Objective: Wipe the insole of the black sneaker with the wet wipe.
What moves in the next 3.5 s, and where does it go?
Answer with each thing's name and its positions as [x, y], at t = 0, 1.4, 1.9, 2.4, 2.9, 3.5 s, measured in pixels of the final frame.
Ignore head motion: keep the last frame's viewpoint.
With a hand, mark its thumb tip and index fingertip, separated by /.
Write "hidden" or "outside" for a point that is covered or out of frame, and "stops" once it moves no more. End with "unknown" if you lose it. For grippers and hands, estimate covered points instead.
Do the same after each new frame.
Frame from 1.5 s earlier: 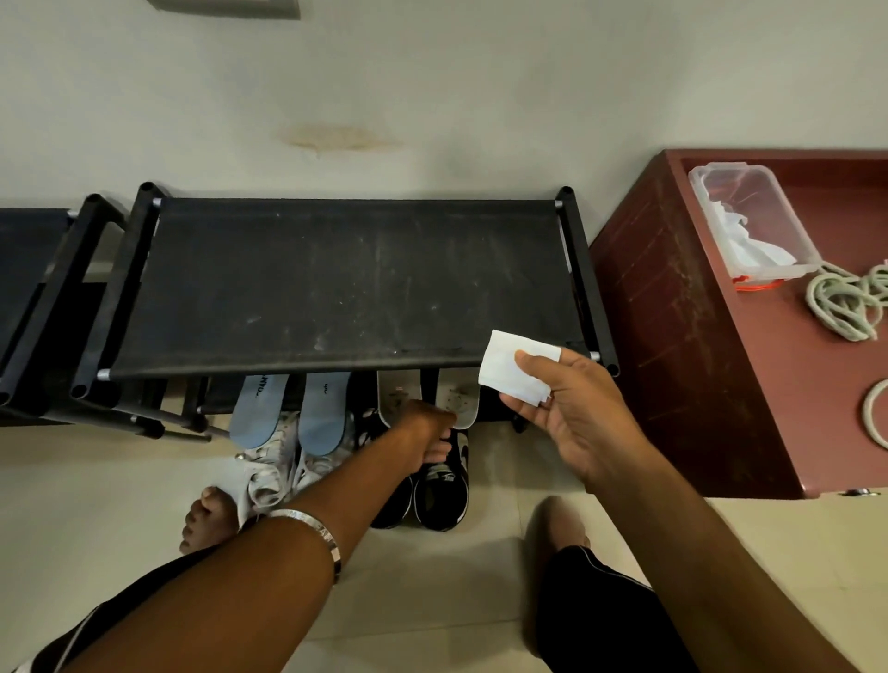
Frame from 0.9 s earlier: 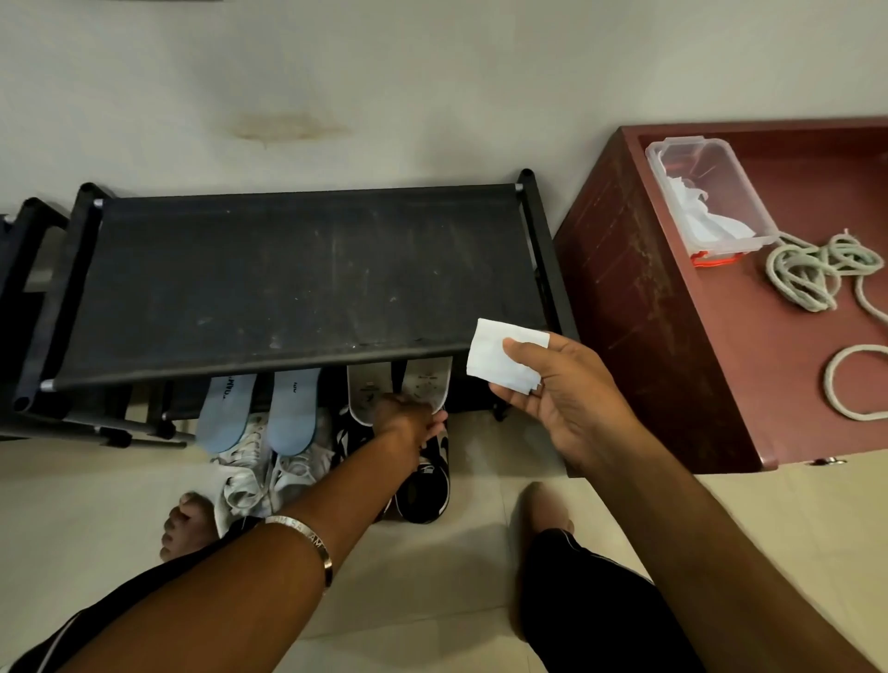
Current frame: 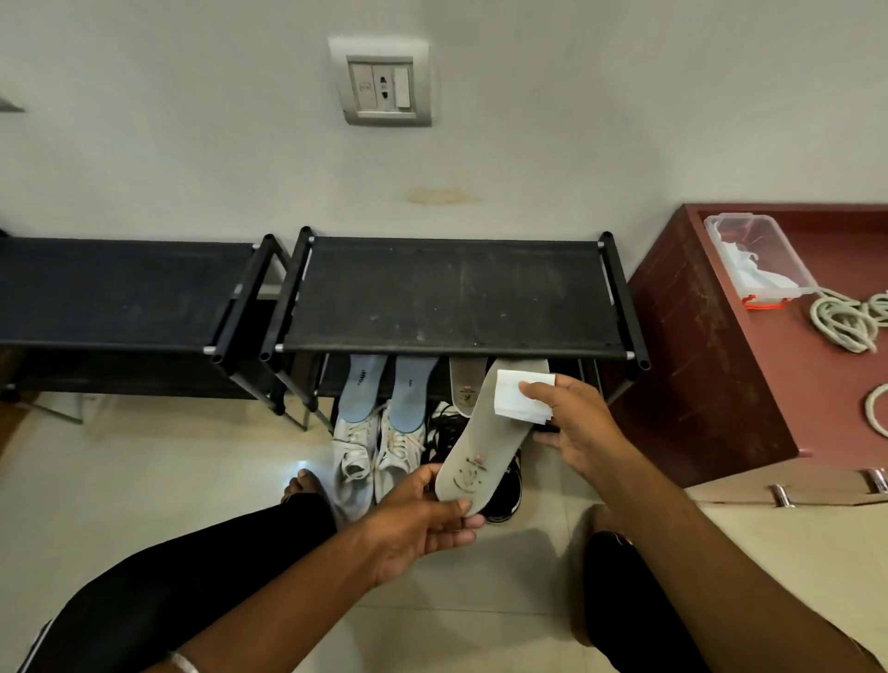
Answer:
grey insole with printed logo: [494, 434] [414, 405] [412, 373] [430, 377] [433, 379] [435, 382]
folded white wet wipe: [520, 395] [482, 353] [447, 325] [487, 314] [497, 312] [504, 313]
left hand: [472, 508]/[465, 476] [442, 336]/[476, 353] [449, 304]/[479, 326] [450, 313]/[493, 334] [455, 314]/[498, 336] [457, 313]/[498, 337]
right hand: [519, 386]/[521, 381] [483, 347]/[482, 341] [461, 343]/[450, 307] [481, 327]/[485, 297] [494, 344]/[485, 301] [491, 347]/[491, 308]

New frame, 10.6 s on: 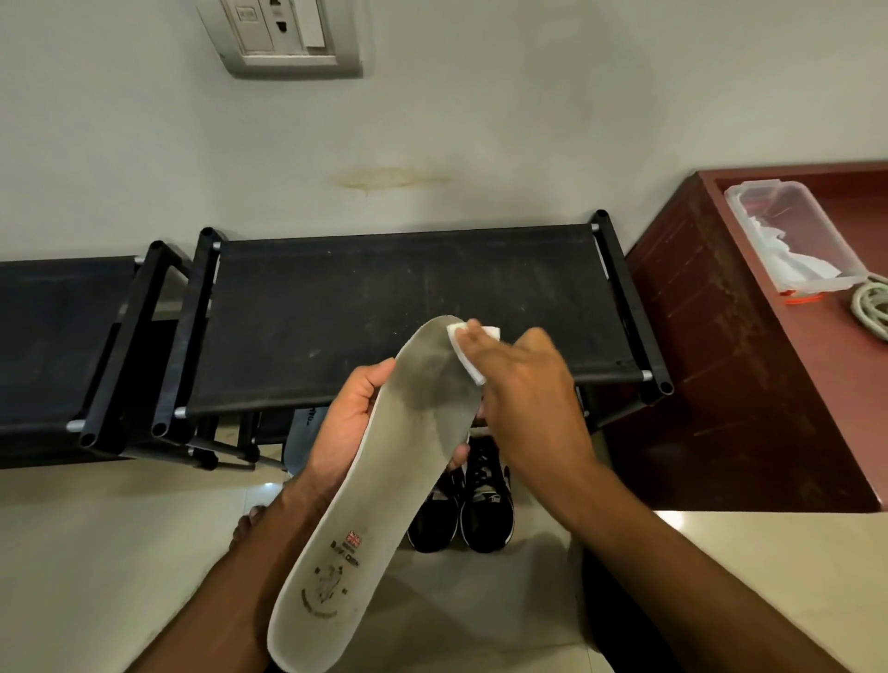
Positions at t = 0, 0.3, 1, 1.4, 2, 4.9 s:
grey insole with printed logo: [388, 479] [381, 475] [364, 471] [390, 466] [389, 457] [373, 453]
folded white wet wipe: [469, 351] [455, 361] [459, 360] [464, 349] [454, 354] [407, 391]
left hand: [415, 359]/[461, 391] [401, 359]/[449, 380] [390, 353]/[451, 364] [414, 358]/[467, 371] [395, 348]/[462, 375] [371, 348]/[443, 363]
right hand: [486, 385]/[460, 331] [454, 379]/[442, 360] [482, 396]/[459, 334] [485, 382]/[468, 334] [435, 367]/[457, 347] [441, 411]/[403, 376]

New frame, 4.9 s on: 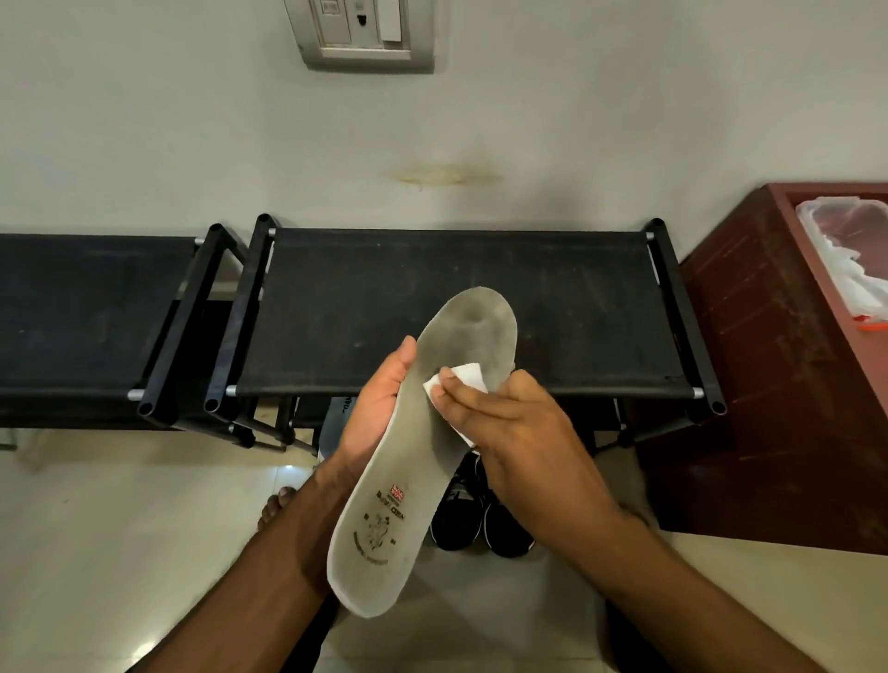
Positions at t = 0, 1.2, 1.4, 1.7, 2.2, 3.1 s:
grey insole with printed logo: [419, 447] [417, 439] [417, 433] [406, 424] [448, 419] [456, 429]
folded white wet wipe: [457, 389] [439, 400] [477, 374] [465, 384] [500, 355] [510, 349]
left hand: [423, 342]/[495, 363] [411, 336]/[479, 353] [405, 334]/[475, 352] [389, 328]/[453, 341] [437, 348]/[487, 356] [457, 356]/[501, 377]
right hand: [490, 412]/[453, 373] [457, 413]/[434, 371] [488, 415]/[447, 376] [485, 409]/[456, 363] [520, 389]/[490, 336] [508, 376]/[496, 328]

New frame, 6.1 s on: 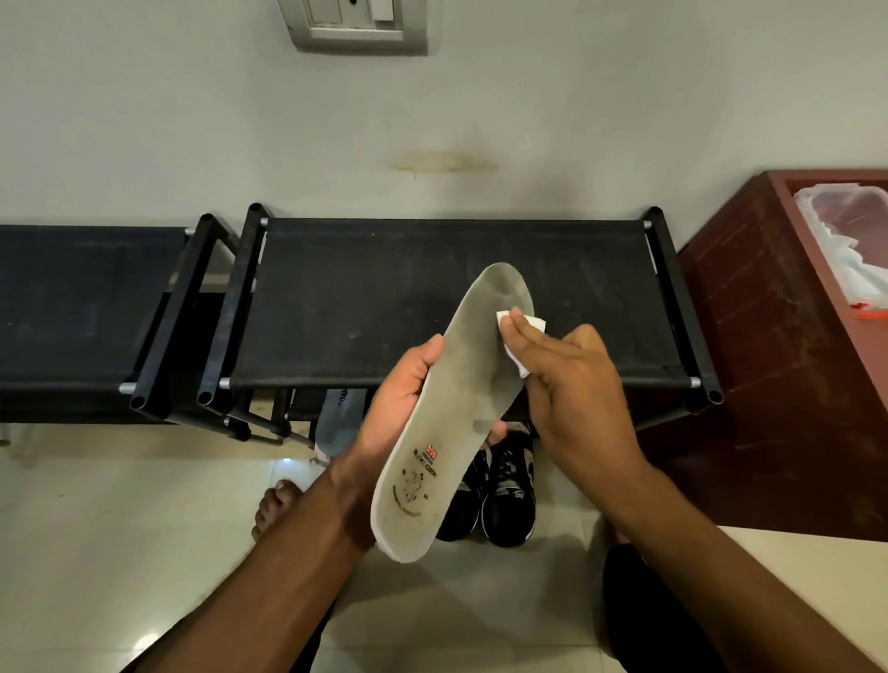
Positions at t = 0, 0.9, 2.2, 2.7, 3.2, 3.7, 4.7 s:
grey insole with printed logo: [458, 405] [469, 403] [456, 362] [453, 386] [465, 381] [450, 377] [457, 373]
folded white wet wipe: [519, 339] [510, 339] [440, 388] [491, 352] [495, 347] [475, 358] [498, 350]
left hand: [445, 338]/[496, 351] [458, 344]/[506, 352] [423, 332]/[484, 351] [435, 333]/[484, 343] [456, 350]/[499, 360] [437, 344]/[484, 355] [431, 346]/[483, 355]
right hand: [519, 356]/[502, 314] [499, 380]/[480, 327] [429, 437]/[391, 397] [499, 376]/[476, 336] [503, 393]/[483, 336] [502, 385]/[476, 340] [481, 395]/[460, 349]

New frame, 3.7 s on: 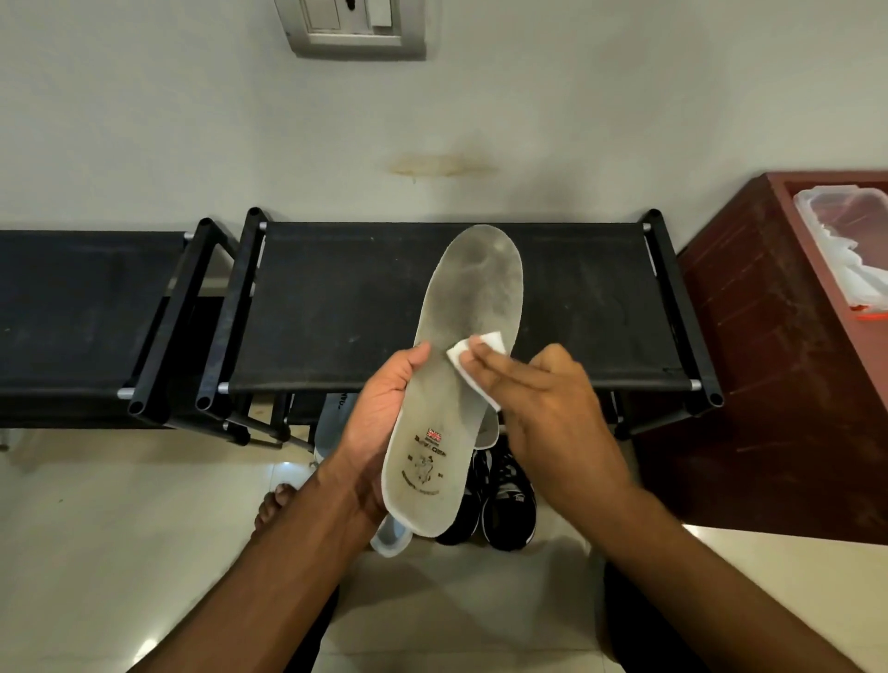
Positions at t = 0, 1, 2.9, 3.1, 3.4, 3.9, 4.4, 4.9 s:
grey insole with printed logo: [450, 380] [456, 377] hidden [456, 356] [445, 371] [436, 353] [446, 358] [448, 354]
folded white wet wipe: [475, 361] [497, 353] [427, 399] [437, 388] [471, 364] [430, 400] [482, 362] [436, 396]
right hand: [501, 389]/[475, 344] [481, 398]/[459, 352] [463, 426]/[423, 387] [468, 420]/[423, 385] [475, 411]/[445, 368] [449, 438]/[420, 395] [472, 417]/[450, 368] [436, 430]/[412, 390]

